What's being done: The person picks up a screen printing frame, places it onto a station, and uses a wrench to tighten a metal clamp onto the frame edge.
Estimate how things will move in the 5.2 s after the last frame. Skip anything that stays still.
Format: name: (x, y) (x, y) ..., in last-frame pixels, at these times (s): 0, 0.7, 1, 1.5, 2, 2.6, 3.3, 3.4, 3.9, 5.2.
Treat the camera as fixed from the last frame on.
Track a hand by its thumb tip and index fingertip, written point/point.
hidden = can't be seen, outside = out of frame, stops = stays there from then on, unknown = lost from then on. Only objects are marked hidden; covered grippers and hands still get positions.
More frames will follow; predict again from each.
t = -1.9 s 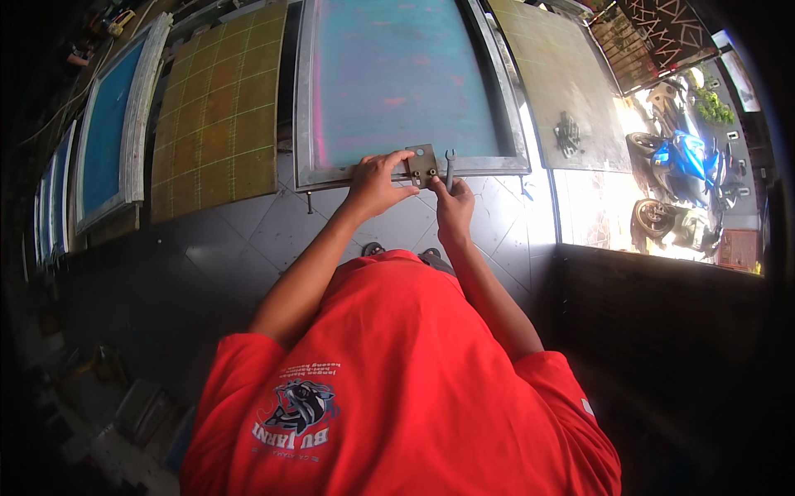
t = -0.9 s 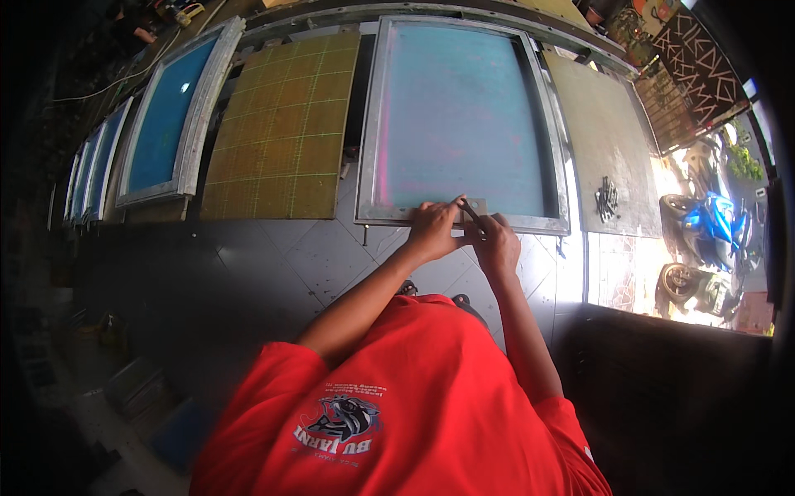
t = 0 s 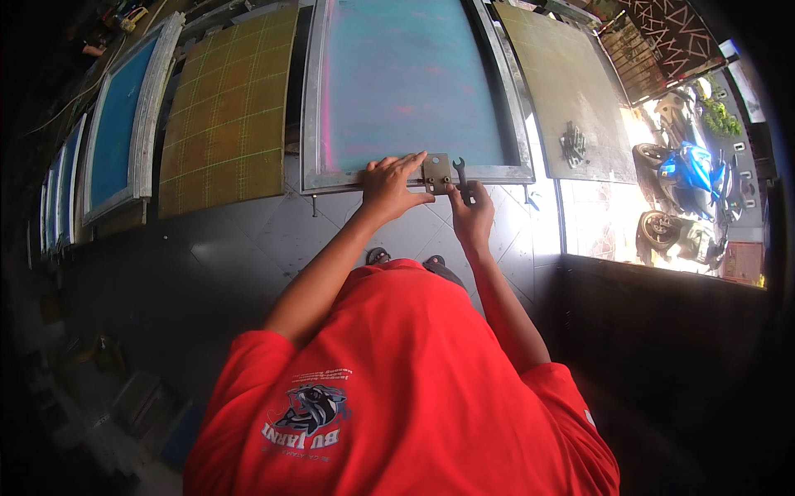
metal clamp plate with bolts: (436, 172) (493, 171) (521, 172) (522, 171) (519, 171) stops
dark open-end wrench: (462, 180) (520, 188) (546, 192) (546, 188) (550, 181) (565, 150) (558, 147) stops
left hand: (431, 200)/(423, 151) (423, 192)/(414, 153) (420, 191)/(412, 157) (417, 188)/(410, 163) stops
right hand: (449, 186)/(459, 189) (501, 184)/(503, 191) (532, 185)/(533, 187) (533, 187)/(532, 182) (531, 182)/(537, 184) (565, 160)/(565, 150) (525, 182)/(531, 181) (524, 182)/(530, 179) (516, 182)/(518, 176) (512, 188)/(535, 167)

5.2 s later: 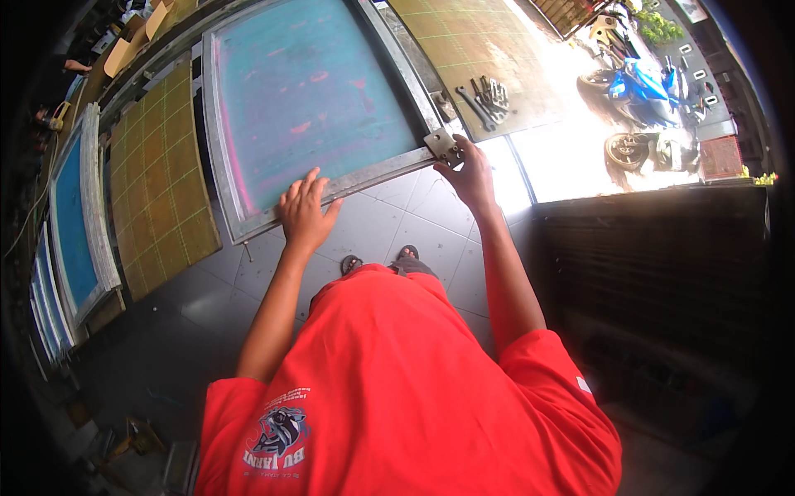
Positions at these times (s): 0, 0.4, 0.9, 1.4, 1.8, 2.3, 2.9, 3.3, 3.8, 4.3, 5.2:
right hand: (437, 167)/(456, 137) (456, 150)/(460, 148) (455, 152)/(453, 147) (458, 146)/(456, 143) (511, 111)/(512, 106) (453, 152)/(455, 154) (454, 151)/(459, 150) (440, 159)/(447, 154) (448, 155)/(457, 147) (459, 153)/(455, 151) (456, 146)/(453, 146)

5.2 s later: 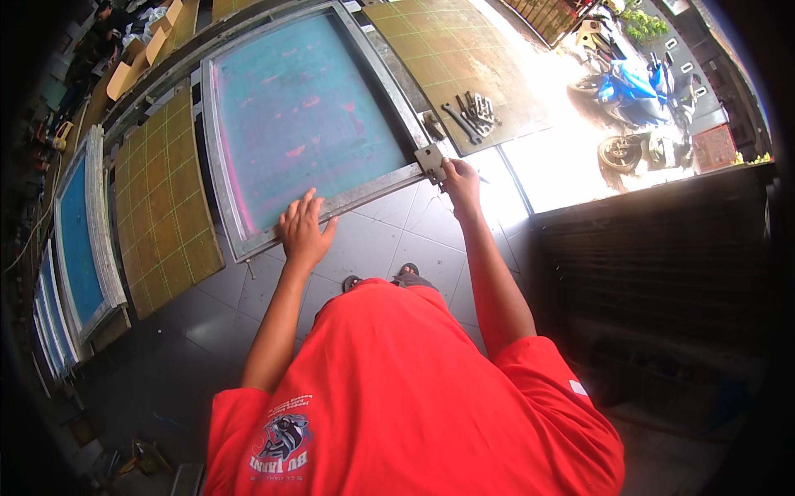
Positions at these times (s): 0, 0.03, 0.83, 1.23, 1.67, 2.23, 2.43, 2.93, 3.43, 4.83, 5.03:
left hand: (333, 218)/(319, 201) (333, 218)/(319, 201) (333, 218)/(319, 200) (333, 218)/(319, 199) (332, 218)/(319, 199) (334, 219)/(320, 199) (332, 220)/(318, 201) (331, 221)/(318, 202) (331, 219)/(318, 201) (418, 154)/(416, 153) (417, 155)/(416, 153)
right hand: (445, 161)/(443, 161) (443, 161)/(442, 162) (441, 166)/(456, 160) (427, 173)/(432, 165) (432, 170)/(435, 165) (485, 130)/(485, 129) (478, 125)/(479, 119) (422, 189)/(448, 162) (430, 183)/(447, 165) (428, 172)/(438, 161) (436, 170)/(438, 163)

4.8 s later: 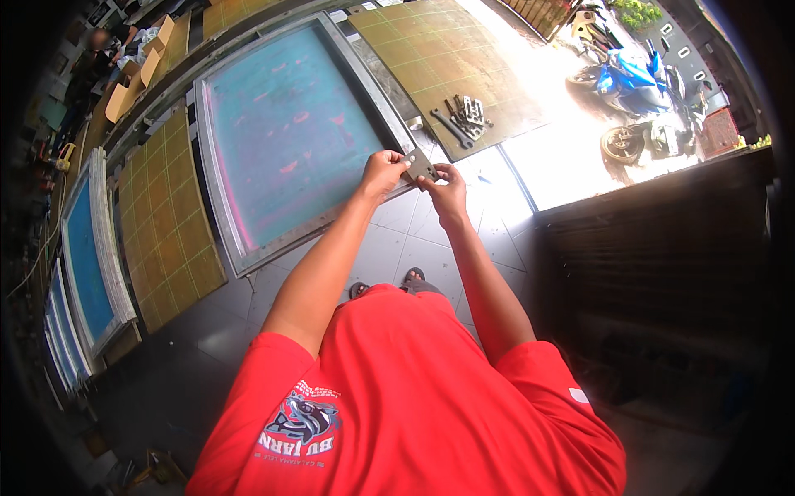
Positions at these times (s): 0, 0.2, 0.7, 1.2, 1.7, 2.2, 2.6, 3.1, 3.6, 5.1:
left hand: (409, 162)/(407, 161) (408, 163)/(407, 161) (414, 170)/(410, 162) (414, 171)/(406, 163) (412, 165)/(411, 166) (418, 165)/(413, 167) (421, 170)/(407, 154) (322, 292)/(306, 274) (279, 334)/(269, 325) (274, 263)/(234, 255)
right hand: (420, 180)/(430, 168) (428, 177)/(430, 170) (430, 170)/(431, 171) (435, 170)/(431, 172) (422, 177)/(430, 172) (423, 179)/(436, 173) (425, 177)/(437, 162) (429, 175)/(437, 161) (430, 177)/(438, 163) (416, 169)/(427, 164)

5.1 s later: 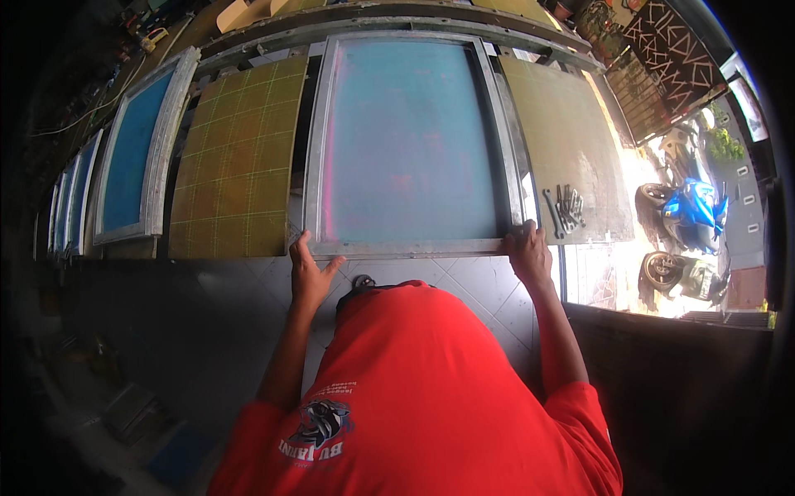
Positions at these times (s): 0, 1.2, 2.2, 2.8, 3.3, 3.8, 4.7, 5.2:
metal clamp plate with bolts: (522, 236) (581, 210) (573, 204) stops
dark open-end wrench: (553, 213) (553, 213) (553, 213) (553, 213) (552, 208) (549, 214) (534, 258) (534, 254)
left hand: (342, 258)/(305, 231) (337, 261)/(298, 234) (326, 260)/(290, 234) (312, 256)/(289, 238) (300, 265)/(310, 268) (302, 261)/(309, 265) (293, 254)/(300, 257) (301, 231)/(307, 237)
right hand: (513, 237)/(522, 235) (582, 218)/(584, 214) (515, 253)/(518, 256) (574, 207)/(577, 210) (555, 229)/(561, 227) (551, 229)/(559, 230) (552, 258)/(551, 258) (551, 248)/(551, 246)

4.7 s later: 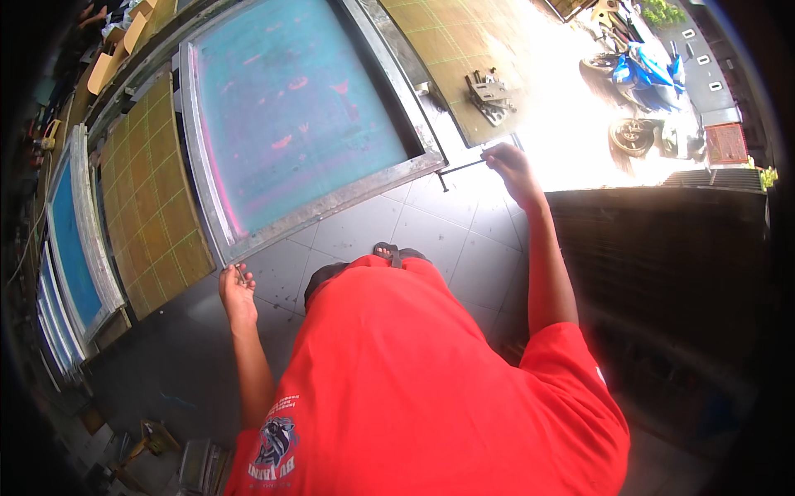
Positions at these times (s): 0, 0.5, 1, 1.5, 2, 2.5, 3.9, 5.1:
dark open-end wrench: (465, 165) (462, 160) (462, 162) (456, 163) (455, 161) (460, 160) hidden (453, 224)
left hand: (226, 264)/(234, 263) (223, 239)/(233, 241) (224, 238)/(233, 239) (225, 236)/(234, 237) (226, 235)/(220, 235) (363, 200)/(368, 168) stops
right hand: (486, 158)/(486, 157) (481, 148)/(480, 145) (488, 146)/(492, 139) (506, 126)/(487, 135) (503, 130)/(485, 133) (505, 136)/(493, 146) (470, 150)/(464, 169) (439, 188)/(436, 201)

